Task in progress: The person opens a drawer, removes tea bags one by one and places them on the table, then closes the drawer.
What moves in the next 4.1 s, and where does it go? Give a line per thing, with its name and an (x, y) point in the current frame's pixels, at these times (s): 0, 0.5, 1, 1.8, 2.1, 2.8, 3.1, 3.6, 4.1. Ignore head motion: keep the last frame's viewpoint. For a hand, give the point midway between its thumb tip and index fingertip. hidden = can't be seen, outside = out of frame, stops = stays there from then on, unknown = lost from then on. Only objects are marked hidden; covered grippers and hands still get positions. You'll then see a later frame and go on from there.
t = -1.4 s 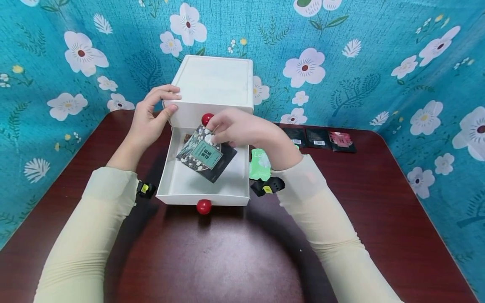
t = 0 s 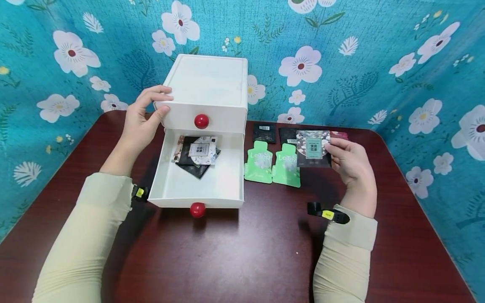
black tea bag with teal label and white flowers: (314, 149) (322, 160) (315, 166) stops
right hand: (329, 140) (338, 153) (332, 160) (334, 149) (323, 135) (255, 105) (238, 106) (199, 142) (190, 154)

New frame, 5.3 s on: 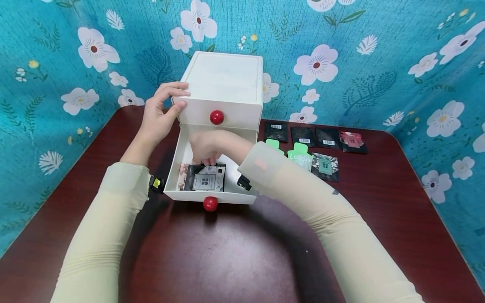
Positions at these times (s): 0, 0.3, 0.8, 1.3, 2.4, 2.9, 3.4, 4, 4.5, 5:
white and black tea bag: (205, 178) (205, 178) (204, 178) (208, 168) (278, 140) (327, 142) (367, 150) (366, 163) (359, 167) (356, 169)
right hand: (201, 162) (201, 166) (205, 166) (212, 152) (287, 127) (338, 130) (381, 141) (380, 157) (376, 163) (375, 161)

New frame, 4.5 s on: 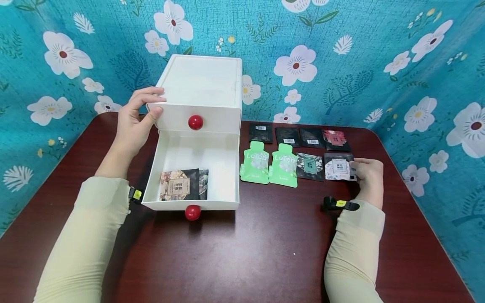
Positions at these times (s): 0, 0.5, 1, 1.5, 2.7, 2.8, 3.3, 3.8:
right hand: (358, 160) (357, 159) (348, 139) (290, 120) (178, 152) (175, 157) (172, 165) (177, 172)

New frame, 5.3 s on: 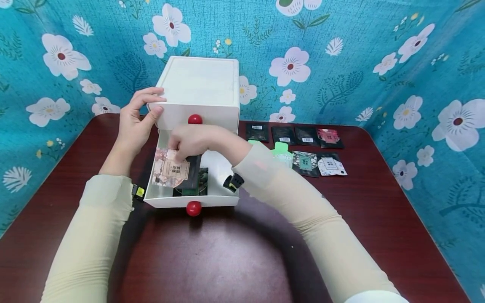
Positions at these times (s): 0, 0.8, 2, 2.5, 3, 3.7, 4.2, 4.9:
peach and black tea bag: (176, 169) (247, 137) (361, 147) (357, 153) (351, 162) stops
right hand: (184, 159) (255, 130) (373, 142) unknown

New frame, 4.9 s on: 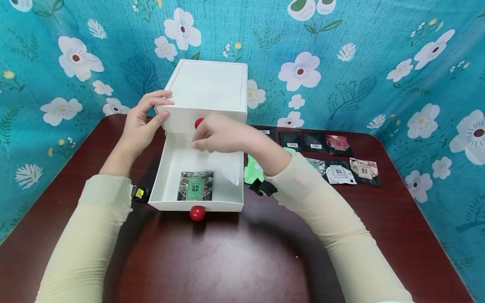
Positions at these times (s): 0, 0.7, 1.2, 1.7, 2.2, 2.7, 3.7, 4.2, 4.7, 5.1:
dark tea bag with green label: (196, 186) (196, 186) (196, 185) (194, 184) (201, 167) (242, 152) (264, 195) (263, 201) (262, 208) (262, 208)
right hand: (197, 147) (186, 163) (192, 166) (195, 168) (204, 149) (246, 133) (266, 179) (264, 186) (260, 175) (231, 187)

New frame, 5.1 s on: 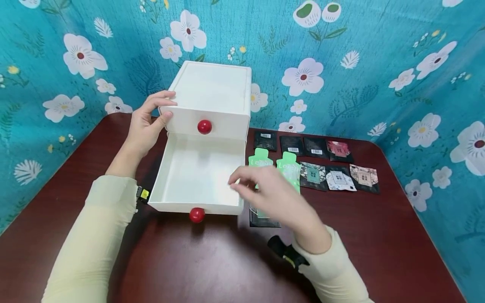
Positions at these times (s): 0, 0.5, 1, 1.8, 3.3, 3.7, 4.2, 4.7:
white drawer with red knob: (199, 179) (199, 180) (201, 173) (205, 151) stops
white drawer with red knob: hidden hidden hidden (202, 166) (207, 163) (206, 165) (205, 169) (204, 176)
right hand: (233, 189) (194, 229) (195, 208) (203, 156) (212, 171) (212, 173) (205, 179) (205, 197)

